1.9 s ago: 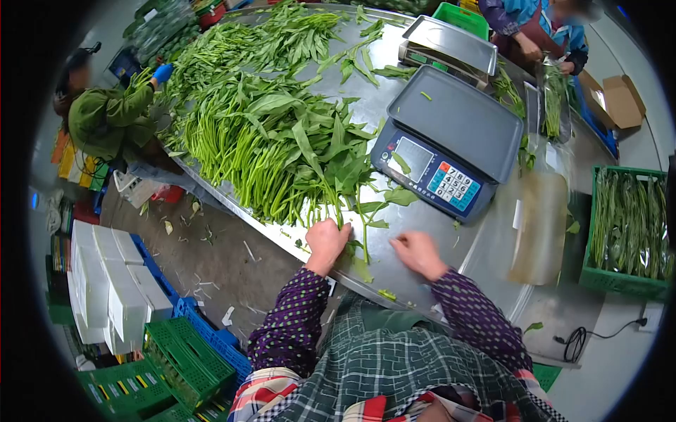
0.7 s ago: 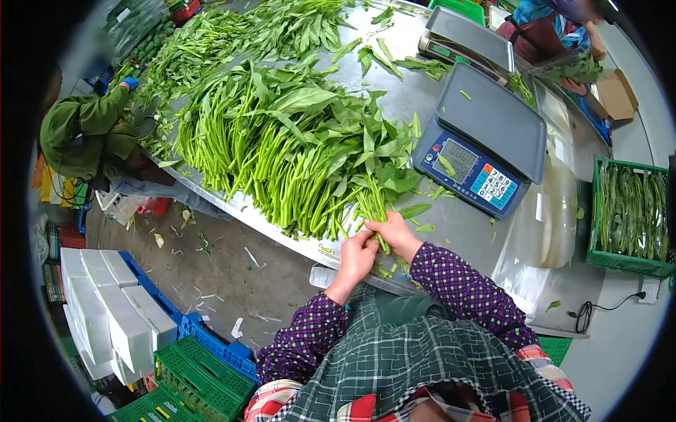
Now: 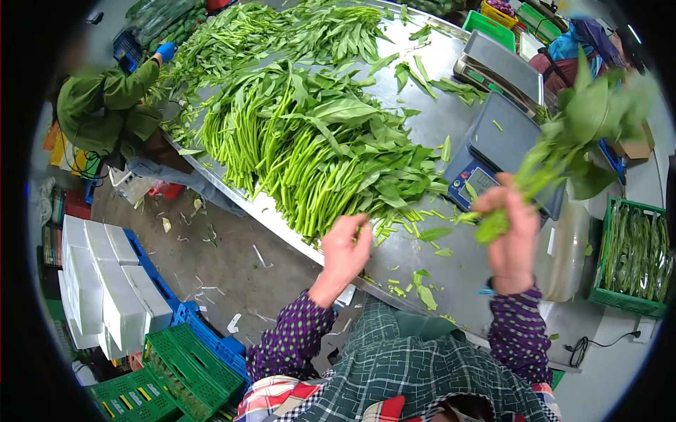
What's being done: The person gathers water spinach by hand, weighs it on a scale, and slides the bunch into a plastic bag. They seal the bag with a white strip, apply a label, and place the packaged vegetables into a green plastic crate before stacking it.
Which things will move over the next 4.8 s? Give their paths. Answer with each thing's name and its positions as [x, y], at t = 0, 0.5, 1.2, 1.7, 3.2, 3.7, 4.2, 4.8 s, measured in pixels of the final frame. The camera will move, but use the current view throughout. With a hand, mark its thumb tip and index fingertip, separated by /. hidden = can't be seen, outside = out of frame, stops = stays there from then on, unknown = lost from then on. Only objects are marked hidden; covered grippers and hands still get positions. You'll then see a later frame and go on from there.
bunch of water spinach: [560, 148] [383, 182] [373, 170] [391, 162] [373, 136] [368, 128] [385, 124] [535, 138]
left hand: [370, 228]/[363, 216] [315, 216]/[294, 206] [311, 209]/[298, 200] [320, 166]/[300, 158] [313, 140]/[305, 139] [335, 153]/[319, 142] [361, 165]/[338, 139] [335, 197]/[310, 172]
right hand: [512, 184]/[500, 182] [358, 204]/[357, 207] [335, 201]/[346, 207] [359, 186]/[357, 187] [341, 171]/[348, 158] [344, 167]/[349, 148] [380, 161]/[378, 149] [533, 171]/[534, 170]

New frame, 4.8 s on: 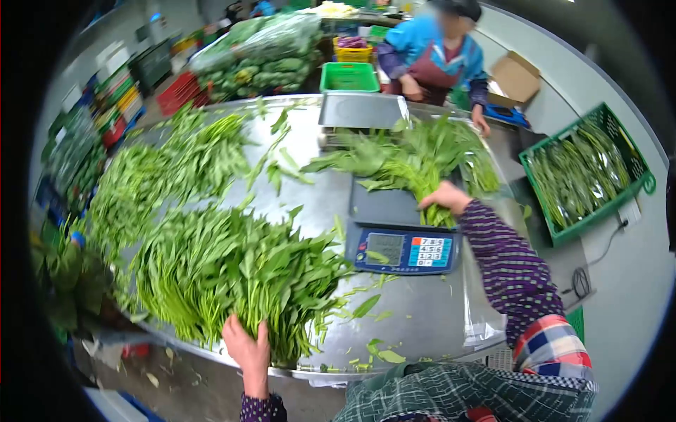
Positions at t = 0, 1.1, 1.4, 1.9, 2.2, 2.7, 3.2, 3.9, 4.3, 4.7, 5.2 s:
left hand: [261, 325]/[231, 315] [271, 312]/[280, 320] [274, 320]/[282, 330] [318, 340]/[310, 336] [325, 332]/[302, 316] [334, 343]/[319, 323] [264, 336]/[243, 329] [259, 332]/[260, 337] [261, 333]/[264, 336] [269, 331]/[271, 334] [264, 326]/[271, 337]
right hand: [421, 205]/[423, 200] [281, 316]/[287, 318] [281, 316]/[285, 317] [296, 325]/[303, 322] [313, 302]/[309, 303] [399, 192]/[396, 187] [414, 240]/[418, 225] [349, 353]/[347, 346] [270, 326]/[276, 330] [277, 333]/[285, 337] [275, 341]/[283, 342]

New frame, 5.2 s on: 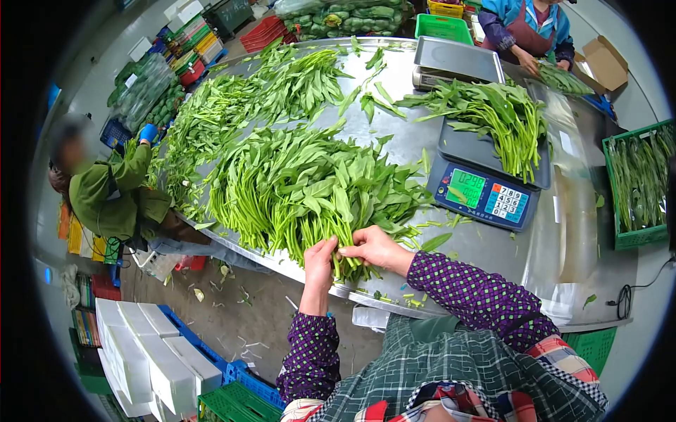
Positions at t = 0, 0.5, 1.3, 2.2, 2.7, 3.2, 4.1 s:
bunch of water spinach: [499, 118] [499, 118] [499, 118] [499, 123] [516, 129] [532, 266] [533, 267]
translucent yellowish plastic sheet: [576, 227] [576, 227] [577, 218] [560, 252] [560, 252] [560, 252] [564, 239]
left hand: [334, 236]/[337, 247] [340, 238]/[343, 246] [332, 254]/[331, 254] [498, 130]/[480, 145] [540, 140]/[533, 136] [533, 235]/[551, 226] [546, 230]/[538, 243]
right hand: [340, 251]/[347, 255] [404, 251]/[401, 251] [554, 201]/[572, 190] [553, 134]/[552, 160] [540, 149]/[528, 144] [565, 235]/[561, 218] [576, 243]/[565, 245]

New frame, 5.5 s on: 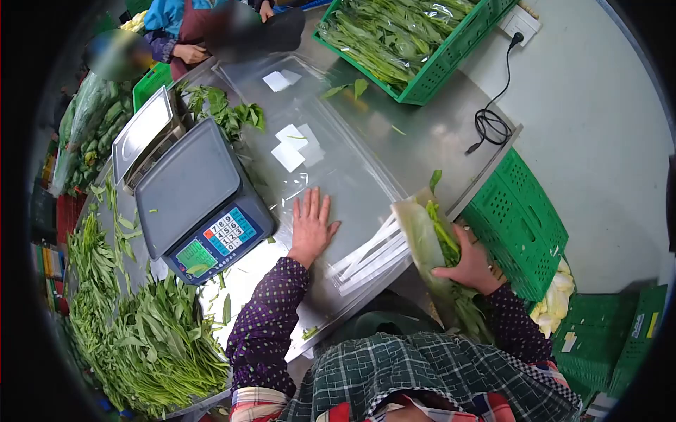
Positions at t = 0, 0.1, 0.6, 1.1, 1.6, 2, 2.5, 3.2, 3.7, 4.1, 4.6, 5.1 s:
bunch of water spinach: [456, 269] [447, 269] [438, 279] [416, 290] [363, 287] [348, 295] [330, 304] [256, 249] [280, 257] [295, 253] [321, 247] [339, 268]
translucent yellowish plastic sheet: [425, 245] [413, 248] [405, 254] [383, 271] [335, 252] [342, 263] [332, 244] [297, 210] [332, 199] [355, 139] [381, 77] [381, 77]
clear plastic bag: [333, 200] [330, 203] [331, 193] [332, 214] [329, 234] [331, 255] [318, 277] [265, 265] [287, 259] [298, 251] [317, 237] [342, 271]
white sealing strip: hidden hidden hidden hidden hidden hidden hidden [259, 234] [258, 197] [259, 170] [261, 138] [308, 270]
left hand: [338, 222]/[326, 196] [351, 238]/[347, 215] [356, 233]/[353, 228] [369, 253]/[373, 245] [310, 266]/[308, 258] [301, 280]/[290, 250] [316, 343]/[305, 319] [161, 272]/[113, 207] [309, 281]/[301, 274] unknown
right hand: [436, 272]/[456, 224] [428, 278]/[446, 228] [421, 282]/[439, 230] [388, 289]/[392, 233] [340, 252]/[367, 226] [371, 260]/[364, 244] [384, 308]/[385, 305] [374, 135]/[385, 117] [287, 263]/[316, 246] unknown

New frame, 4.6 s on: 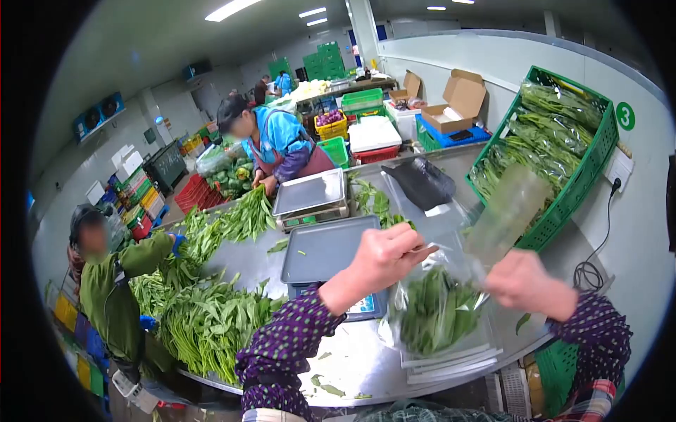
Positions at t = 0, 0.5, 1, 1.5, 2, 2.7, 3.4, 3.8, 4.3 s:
bunch of water spinach: [435, 308] [437, 339] [433, 353] [434, 348] [430, 345] [424, 350] [421, 358] [424, 355] [446, 339]
clear plastic bag: [435, 304] [438, 342] [435, 355] [436, 355] [432, 350] [424, 352] [423, 359] [424, 357] [447, 342]
white sealing strip: [431, 249] [416, 327] [402, 379] [390, 411] outside hidden hidden hidden hidden
left hand: [425, 260]/[413, 256] outside outside outside [390, 417]/[397, 408] [379, 393]/[385, 394] [380, 387]/[386, 400] [403, 412]/[385, 387] [383, 401]/[369, 359]
right hand: [498, 302]/[492, 291] [448, 419]/[448, 415] outside outside [472, 402]/[471, 402] [462, 386]/[463, 378] [469, 354]/[468, 358] [474, 378]/[468, 362] [501, 337]/[500, 331]

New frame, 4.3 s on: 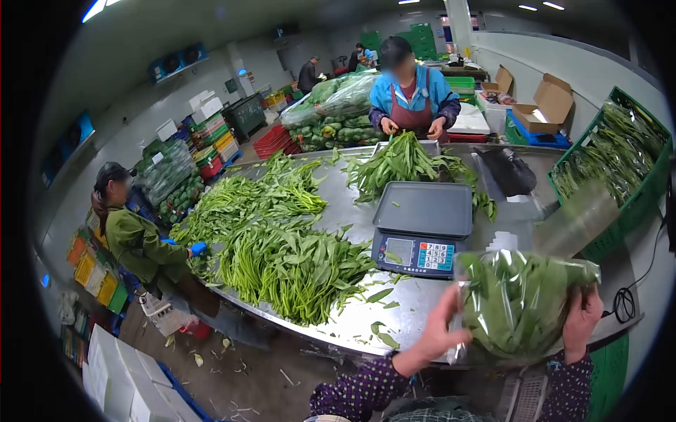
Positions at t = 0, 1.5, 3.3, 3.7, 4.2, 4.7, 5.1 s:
bunch of water spinach: [518, 301] [501, 280] stops
translucent yellowish plastic sheet: [576, 219] [585, 226] [533, 237] stops
clear plastic bag: [518, 304] [501, 280] stops
green crate of bagged spinach: [618, 164] [612, 160] hidden [622, 246] hidden hidden hidden
left hand: [472, 335]/[468, 291] [611, 242]/[608, 229] unknown
right hand: [573, 290]/[572, 287] [644, 103]/[644, 92] unknown

